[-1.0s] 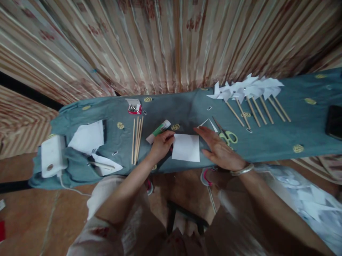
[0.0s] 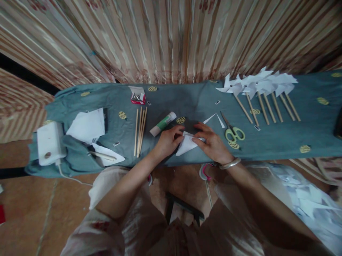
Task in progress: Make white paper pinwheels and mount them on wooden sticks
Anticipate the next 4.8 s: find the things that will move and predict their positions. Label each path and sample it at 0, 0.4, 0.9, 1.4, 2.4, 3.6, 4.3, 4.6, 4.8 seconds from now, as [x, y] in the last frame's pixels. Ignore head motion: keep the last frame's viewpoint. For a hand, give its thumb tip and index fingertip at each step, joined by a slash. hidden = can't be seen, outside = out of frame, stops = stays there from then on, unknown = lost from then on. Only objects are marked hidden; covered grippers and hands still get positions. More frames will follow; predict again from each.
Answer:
left hand: [182, 137]/[185, 130] [184, 146]/[188, 142] [187, 163]/[196, 150] [185, 163]/[195, 150] [185, 163]/[194, 151] [171, 171]/[180, 161] [175, 144]/[175, 132] [185, 134]/[182, 123] [187, 142]/[187, 136]
right hand: [192, 139]/[191, 141] [190, 136]/[190, 138] [190, 136]/[190, 138] [190, 136]/[190, 137] [188, 137]/[190, 135] [207, 137]/[205, 128] [196, 142]/[194, 141] [200, 139]/[197, 140] [201, 139]/[197, 140]

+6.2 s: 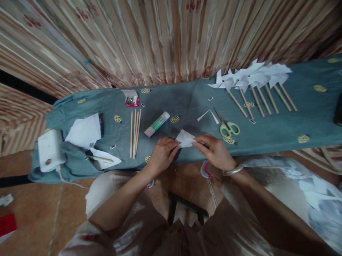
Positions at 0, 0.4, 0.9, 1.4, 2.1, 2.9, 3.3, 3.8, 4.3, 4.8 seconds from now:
left hand: [180, 147]/[181, 146] [177, 145]/[178, 136] [177, 144]/[177, 137] [190, 158]/[191, 141] [191, 161]/[189, 140] [191, 161]/[189, 140] [192, 162]/[188, 140] [184, 162]/[184, 142] [170, 168]/[171, 150] [171, 164]/[169, 147]
right hand: [194, 143]/[193, 145] [193, 137]/[194, 140] [191, 136]/[194, 139] [191, 136]/[194, 140] [191, 136]/[193, 140] [191, 135]/[193, 139] [189, 138]/[191, 135] [199, 140]/[198, 133] [204, 139]/[199, 136] [194, 143]/[193, 140]

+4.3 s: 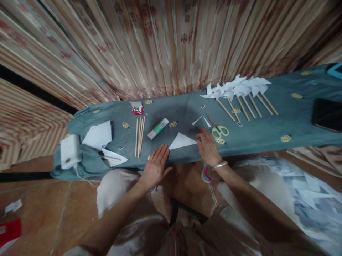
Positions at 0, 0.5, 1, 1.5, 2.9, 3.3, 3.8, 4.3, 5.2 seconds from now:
white paper square: [182, 141] [180, 142] [178, 136] [173, 131] [180, 135] [181, 133] [176, 128] [171, 127] [163, 114]
green-handled scissors: [216, 129] [216, 129] [216, 129] [216, 129] [215, 129] [215, 129] [212, 128] [194, 127] [181, 137]
left hand: [170, 166]/[170, 150] [170, 162]/[168, 147] [175, 136]/[174, 140] [171, 132]/[169, 140] [176, 134]/[172, 142] [176, 134]/[174, 141] [171, 129]/[170, 136] [167, 126]/[166, 132] [161, 114]/[161, 120]
right hand: [198, 141]/[195, 138] [190, 144]/[189, 141] [188, 136]/[185, 135] [185, 128]/[181, 127] [216, 127]/[220, 127] [215, 131]/[220, 129] [216, 133]/[218, 130] [189, 130]/[191, 127] [181, 142]/[175, 139]

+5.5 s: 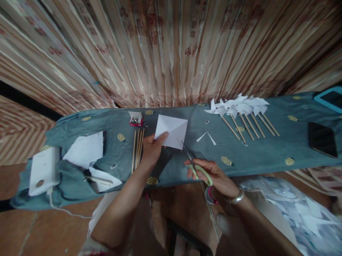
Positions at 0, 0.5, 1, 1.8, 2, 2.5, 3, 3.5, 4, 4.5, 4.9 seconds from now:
left hand: [168, 133]/[167, 137] [171, 134]/[169, 140] [172, 134]/[170, 139] [172, 134]/[171, 139] [173, 134]/[170, 139] [172, 134]/[170, 140] [172, 134]/[170, 141] [173, 134]/[170, 140] [172, 134]/[170, 141] [173, 134]/[170, 140] [174, 135]/[172, 143]

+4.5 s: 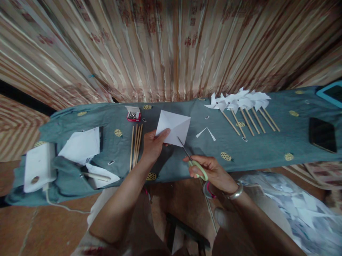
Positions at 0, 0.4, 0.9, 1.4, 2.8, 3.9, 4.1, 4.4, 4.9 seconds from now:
left hand: [171, 129]/[169, 135] [172, 130]/[171, 138] [172, 131]/[171, 138] [174, 131]/[172, 140] [175, 132]/[174, 140] [175, 133]/[173, 141] [175, 133]/[174, 141] [176, 132]/[174, 141] [166, 127]/[165, 133]

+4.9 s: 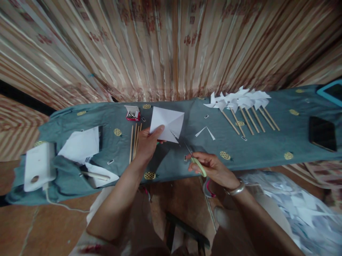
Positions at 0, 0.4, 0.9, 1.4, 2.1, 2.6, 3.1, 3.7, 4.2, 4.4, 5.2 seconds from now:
white paper square: [167, 124] [185, 143] [190, 138] [183, 138] [170, 128] [173, 130] [174, 130] stops
green-handled scissors: [193, 158] [213, 138] [213, 136] [203, 141] [191, 164] stops
left hand: [165, 126]/[164, 132] [182, 143]/[177, 148] [178, 134]/[185, 139] [187, 143]/[182, 146] [172, 131]/[169, 135] [176, 133]/[171, 138] [175, 133]/[172, 140] [176, 133]/[172, 139] [176, 133]/[172, 139] [175, 133]/[172, 137] [176, 135]/[172, 140]
right hand: [190, 167]/[186, 160] [204, 144]/[203, 138] [200, 142]/[204, 137] [190, 148]/[196, 142] [185, 175]/[184, 170] stops

